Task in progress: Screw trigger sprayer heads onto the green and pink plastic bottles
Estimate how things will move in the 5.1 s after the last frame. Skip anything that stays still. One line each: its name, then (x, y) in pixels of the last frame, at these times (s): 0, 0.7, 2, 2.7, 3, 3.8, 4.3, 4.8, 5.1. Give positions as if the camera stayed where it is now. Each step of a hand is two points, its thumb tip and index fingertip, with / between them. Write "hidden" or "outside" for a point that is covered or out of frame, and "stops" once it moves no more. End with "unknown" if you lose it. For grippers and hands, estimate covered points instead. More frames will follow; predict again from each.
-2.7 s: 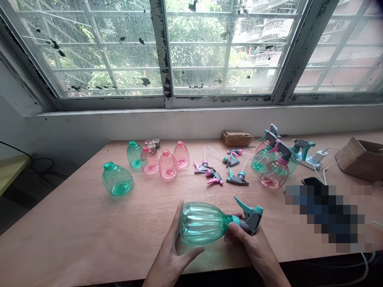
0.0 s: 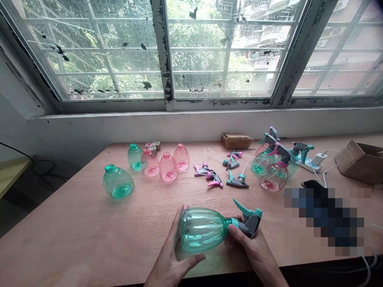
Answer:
left hand: (202, 250)/(183, 207) (201, 250)/(179, 206) (201, 246)/(181, 206) (202, 250)/(179, 206) (201, 246)/(181, 206) (197, 243)/(180, 207) (199, 248)/(179, 207) stops
right hand: (229, 223)/(227, 224) (227, 225)/(227, 225) (226, 230)/(225, 229) stops

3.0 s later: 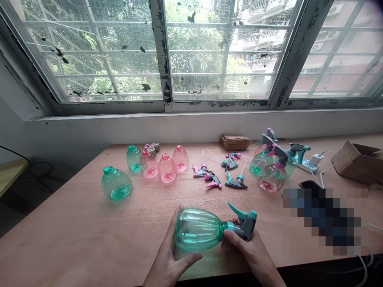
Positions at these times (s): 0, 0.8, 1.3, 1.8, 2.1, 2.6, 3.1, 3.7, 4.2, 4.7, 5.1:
left hand: (199, 247)/(180, 208) (195, 245)/(178, 208) (197, 249)/(177, 208) (196, 251)/(177, 208) (199, 250)/(178, 206) (196, 248)/(176, 207) (195, 248)/(176, 207) (194, 243)/(178, 207) stops

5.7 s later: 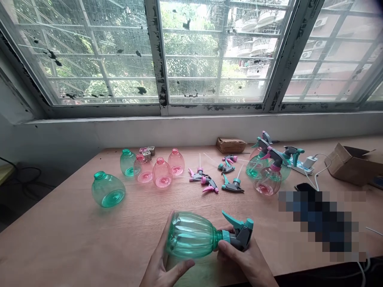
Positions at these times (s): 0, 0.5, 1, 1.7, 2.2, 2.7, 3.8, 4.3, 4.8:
left hand: (191, 251)/(174, 214) (189, 254)/(176, 217) (192, 257)/(176, 215) (191, 261)/(172, 215) (193, 259)/(174, 216) (193, 260)/(173, 215) (190, 259)/(174, 215) stops

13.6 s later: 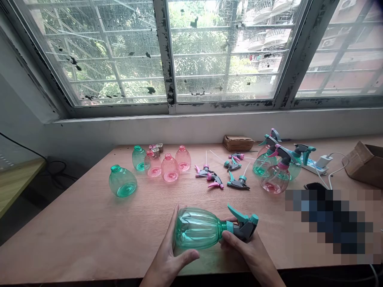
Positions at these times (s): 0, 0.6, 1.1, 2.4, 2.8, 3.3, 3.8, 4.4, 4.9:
green spray bottle with teal and grey trigger head: (205, 228) (205, 228) (207, 227) (203, 227) (203, 227) (200, 228) (197, 230) (234, 227) (295, 212)
left hand: (197, 247)/(179, 206) (197, 243)/(183, 207) (199, 245)/(183, 205) (195, 242)/(183, 205) (194, 241)/(179, 205) (187, 237)/(175, 204) (186, 238)/(178, 207) (188, 241)/(184, 207) (187, 228)/(186, 209)
right hand: (223, 230)/(222, 226) (224, 230)/(221, 225) (226, 230)/(224, 225) (222, 234)/(223, 227) (221, 233)/(222, 224) (215, 241)/(216, 233) (217, 238)/(210, 234) (252, 231)/(257, 231) (299, 195)/(315, 214)

